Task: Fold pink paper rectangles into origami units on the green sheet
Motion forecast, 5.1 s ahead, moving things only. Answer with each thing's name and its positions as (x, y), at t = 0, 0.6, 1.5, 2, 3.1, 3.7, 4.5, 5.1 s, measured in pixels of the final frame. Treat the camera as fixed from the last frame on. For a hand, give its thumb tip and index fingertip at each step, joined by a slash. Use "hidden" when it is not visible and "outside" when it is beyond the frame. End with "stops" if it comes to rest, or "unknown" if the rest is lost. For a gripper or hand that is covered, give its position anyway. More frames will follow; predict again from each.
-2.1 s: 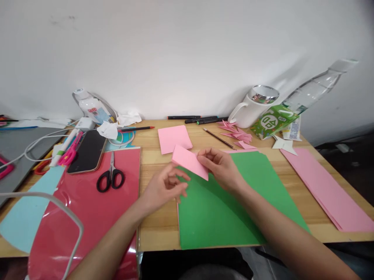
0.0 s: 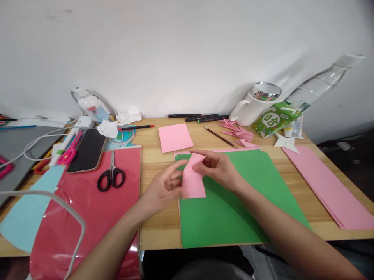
pink origami paper sheet: (193, 177) (191, 180) (187, 183) (187, 184) (184, 184) (185, 185) (186, 183) (188, 188)
left hand: (192, 191)/(192, 166) (187, 175)/(189, 169) (185, 172)/(184, 172) (184, 172)/(182, 172) (180, 170)/(178, 174) (180, 171)/(177, 177) (187, 176)/(185, 184) (189, 179)/(184, 190)
right hand: (192, 169)/(188, 154) (189, 174)/(191, 158) (188, 180)/(191, 172) (187, 183)/(191, 175) (189, 186)/(185, 170) (189, 184)/(186, 173) (190, 181)/(192, 175) (193, 169)/(195, 168)

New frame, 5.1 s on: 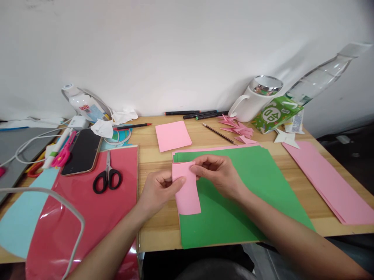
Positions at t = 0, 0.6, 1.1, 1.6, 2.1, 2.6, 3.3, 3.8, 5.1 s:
pink origami paper sheet: (186, 188) (186, 188) (187, 189) (182, 183) (183, 183) (183, 180) (186, 171) (188, 205) (189, 201)
left hand: (187, 180)/(182, 190) (187, 180)/(182, 189) (187, 181)/(179, 192) (184, 176)/(184, 177) (185, 175)/(183, 179) (184, 178)/(183, 182) (180, 173)/(179, 185) (186, 195)/(170, 202) (183, 187)/(171, 198)
right hand: (191, 169)/(193, 167) (190, 172)/(193, 168) (191, 170)/(194, 169) (186, 174)/(187, 177) (186, 183)/(189, 177) (186, 182)/(192, 175) (189, 170)/(196, 169) (188, 191)/(185, 187) (187, 184)/(192, 186)

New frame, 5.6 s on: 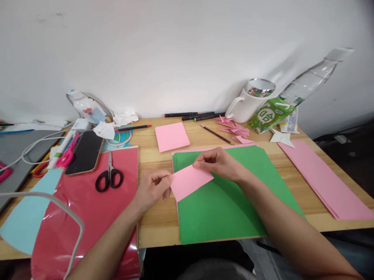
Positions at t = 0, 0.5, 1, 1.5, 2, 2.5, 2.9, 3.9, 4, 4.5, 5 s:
pink origami paper sheet: (191, 180) (192, 167) (191, 175) (189, 173) (191, 170) (187, 169) stops
left hand: (173, 177)/(169, 195) (188, 187)/(181, 159) (180, 179)/(180, 181) (175, 167)/(175, 174) (176, 173)/(177, 175) (186, 190)/(189, 189) (188, 196)/(189, 186) (184, 200)/(188, 188) (185, 200)/(188, 188) (186, 199)/(189, 186) (185, 197)/(187, 189)
right hand: (193, 167)/(197, 172) (197, 157)/(195, 158) (195, 151)/(191, 161) (191, 210)/(186, 194) (199, 195)/(197, 193) (194, 181)/(200, 182) (193, 177)/(198, 178) (192, 174)/(194, 176) (191, 174)/(194, 175) (193, 178)/(191, 176) (194, 178)/(191, 176)

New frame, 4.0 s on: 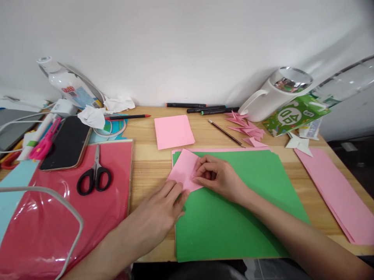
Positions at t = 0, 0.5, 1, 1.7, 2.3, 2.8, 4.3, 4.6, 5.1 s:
pink origami paper sheet: (187, 173) (187, 171) (188, 172) (189, 170) (191, 169) (190, 169) (194, 171) (197, 177) (198, 177)
left hand: (184, 211)/(188, 196) (186, 210)/(190, 194) (186, 209)/(187, 197) (195, 204)/(197, 190) (197, 204)/(200, 188) (198, 212)/(198, 189) (186, 198)/(193, 189) (180, 193)/(187, 187) (187, 193)/(190, 179)
right hand: (194, 179)/(196, 180) (196, 185)/(193, 182) (196, 185)/(194, 182) (203, 181)/(193, 181) (208, 181)/(198, 181) (203, 185)/(203, 187) (216, 169)/(209, 170) (225, 178)/(207, 182) (211, 217)/(201, 192)

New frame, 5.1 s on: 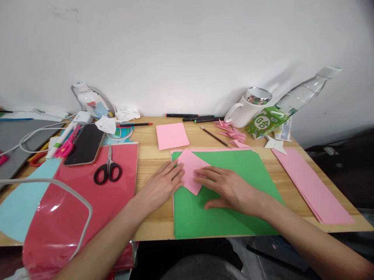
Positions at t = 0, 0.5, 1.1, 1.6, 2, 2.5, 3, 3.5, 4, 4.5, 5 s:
pink origami paper sheet: (192, 170) (192, 166) (189, 163) stops
left hand: (183, 183)/(186, 173) (182, 182)/(187, 173) (187, 190)/(189, 179) (187, 196)/(186, 181) (185, 199)/(186, 181) (184, 200)/(184, 183) (184, 198)/(185, 181) (185, 199)/(185, 183) (187, 195)/(188, 183) stops
right hand: (203, 202)/(194, 181) (194, 186)/(192, 188) (191, 173)/(191, 174) (193, 171)/(195, 175) (192, 171)/(194, 174) (192, 171)/(195, 174) (192, 171)/(195, 174) (192, 171)/(195, 172) (194, 176)/(193, 172) (194, 176)/(195, 173) (197, 179)/(199, 183)

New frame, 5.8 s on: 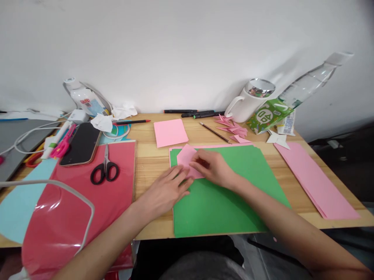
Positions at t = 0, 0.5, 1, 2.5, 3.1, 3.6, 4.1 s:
pink origami paper sheet: (189, 162) (187, 163) (193, 163) (189, 170) stops
left hand: (189, 194)/(191, 180) (183, 190)/(183, 183) (182, 187)/(185, 178) (176, 188)/(184, 183) (179, 195)/(185, 187) (182, 198)/(186, 186) (183, 202)/(186, 186)
right hand: (192, 165)/(194, 168) (192, 174)/(191, 176) (207, 154)/(199, 154) (192, 177)/(197, 179) stops

